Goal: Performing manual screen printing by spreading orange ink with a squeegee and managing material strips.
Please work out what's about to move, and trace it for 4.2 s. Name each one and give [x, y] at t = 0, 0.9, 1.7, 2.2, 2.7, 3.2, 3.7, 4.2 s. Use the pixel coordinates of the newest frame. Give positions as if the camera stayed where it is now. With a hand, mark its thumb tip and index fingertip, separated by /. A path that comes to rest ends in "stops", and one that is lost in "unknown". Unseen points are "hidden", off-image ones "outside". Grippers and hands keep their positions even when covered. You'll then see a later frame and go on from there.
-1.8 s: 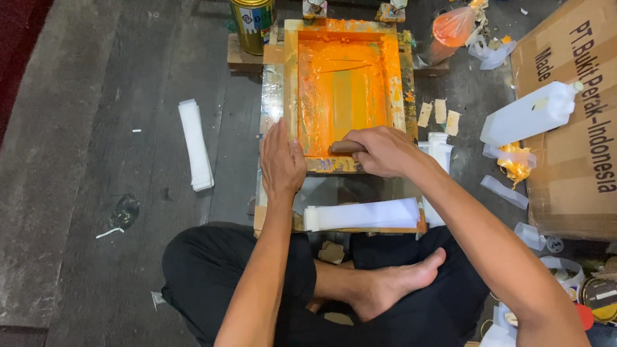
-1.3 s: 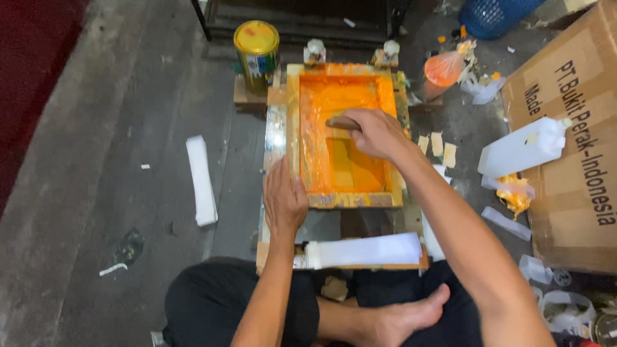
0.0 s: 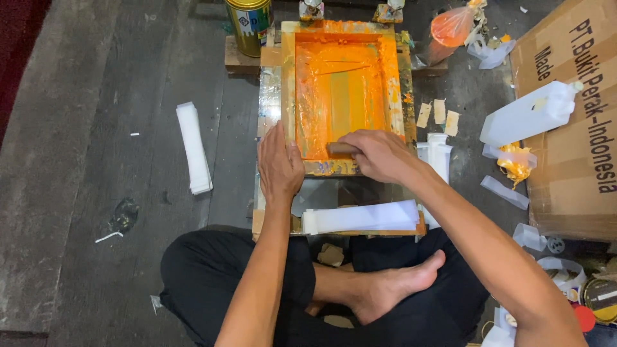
wooden squeegee: [345, 148] [341, 121] [340, 89] [341, 145] [345, 152] [336, 87] [341, 144] [339, 86]
right hand: [359, 153]/[344, 149] [355, 124]/[333, 118] [351, 99]/[338, 92] [355, 150]/[340, 147] [359, 159]/[343, 155] [345, 93]/[331, 85] [357, 148]/[337, 140] [350, 93]/[340, 87]

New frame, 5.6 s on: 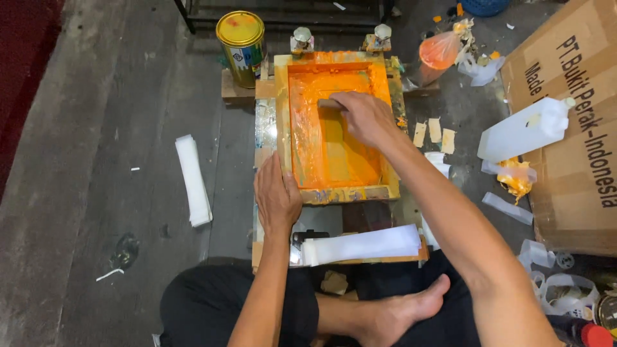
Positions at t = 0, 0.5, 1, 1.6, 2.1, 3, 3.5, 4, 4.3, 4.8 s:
wooden squeegee: [335, 104] [340, 182] [344, 182] [336, 156] [341, 183] [336, 180] [340, 187] [330, 112] [336, 180] [372, 158]
right hand: [345, 109]/[331, 101] [358, 187]/[339, 175] [359, 184]/[347, 185] [351, 160]/[333, 153] [358, 187]/[341, 178] [354, 181]/[336, 176] [357, 190]/[339, 181] [341, 117]/[328, 108] [355, 182]/[338, 177] [373, 166]/[377, 141]

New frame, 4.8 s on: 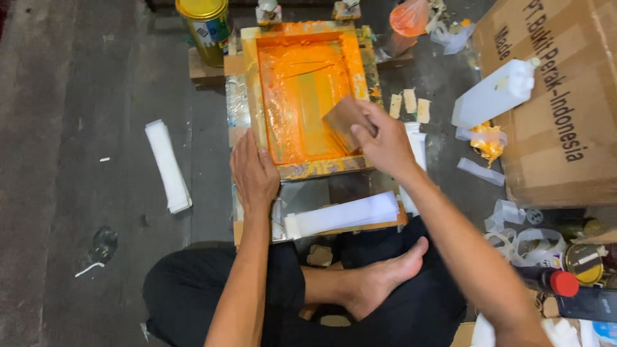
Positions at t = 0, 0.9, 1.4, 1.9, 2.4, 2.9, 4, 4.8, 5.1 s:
wooden squeegee: [349, 121] [368, 122] stops
left hand: [264, 148]/[251, 130] [279, 177]/[256, 152] [325, 224]/[319, 196] [322, 225]/[314, 195] [318, 231]/[306, 191] [306, 229]/[295, 202] [333, 233]/[325, 201] [352, 221]/[348, 198] [351, 220]/[345, 198]
right hand: [351, 129]/[353, 103] [401, 183]/[405, 170] [396, 196]/[397, 180] [394, 197]/[394, 179] [388, 219]/[385, 189] [392, 219]/[390, 188] [401, 206]/[397, 191] stops

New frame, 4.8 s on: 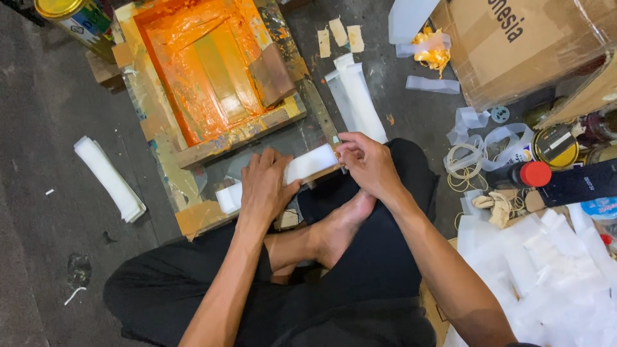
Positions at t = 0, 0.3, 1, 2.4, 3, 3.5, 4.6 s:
left hand: [300, 183]/[291, 161] [298, 183]/[289, 162] [297, 174]/[286, 153] [241, 192]/[232, 183] [239, 194]/[215, 184] [236, 194]/[214, 186] [248, 215]/[240, 187]
right hand: [346, 155]/[338, 138] [346, 154]/[339, 139] [345, 147]/[339, 135] [326, 159]/[326, 142] [328, 159]/[330, 140] [340, 152]/[336, 141] [335, 173]/[317, 153]

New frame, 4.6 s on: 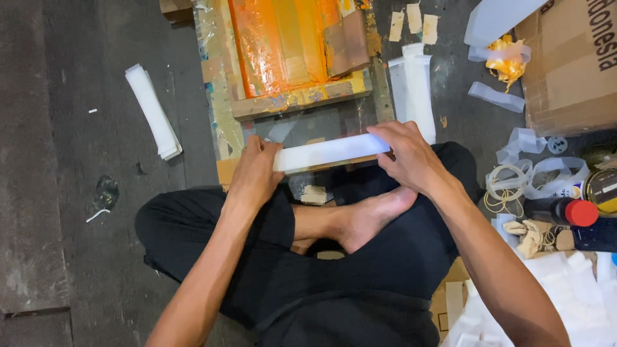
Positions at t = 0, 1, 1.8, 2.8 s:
stack of white strips: [331, 151] [327, 150] [315, 160] [315, 160]
wooden printing screen with orange ink: [289, 34] [289, 34] [275, 15] outside
left hand: [280, 175]/[278, 146] [263, 168]/[266, 162] [239, 118]/[238, 110] [176, 30]/[159, 23]
right hand: [380, 154]/[367, 129] [392, 142]/[390, 125] [350, 116]/[345, 104] [300, 124]/[307, 111]

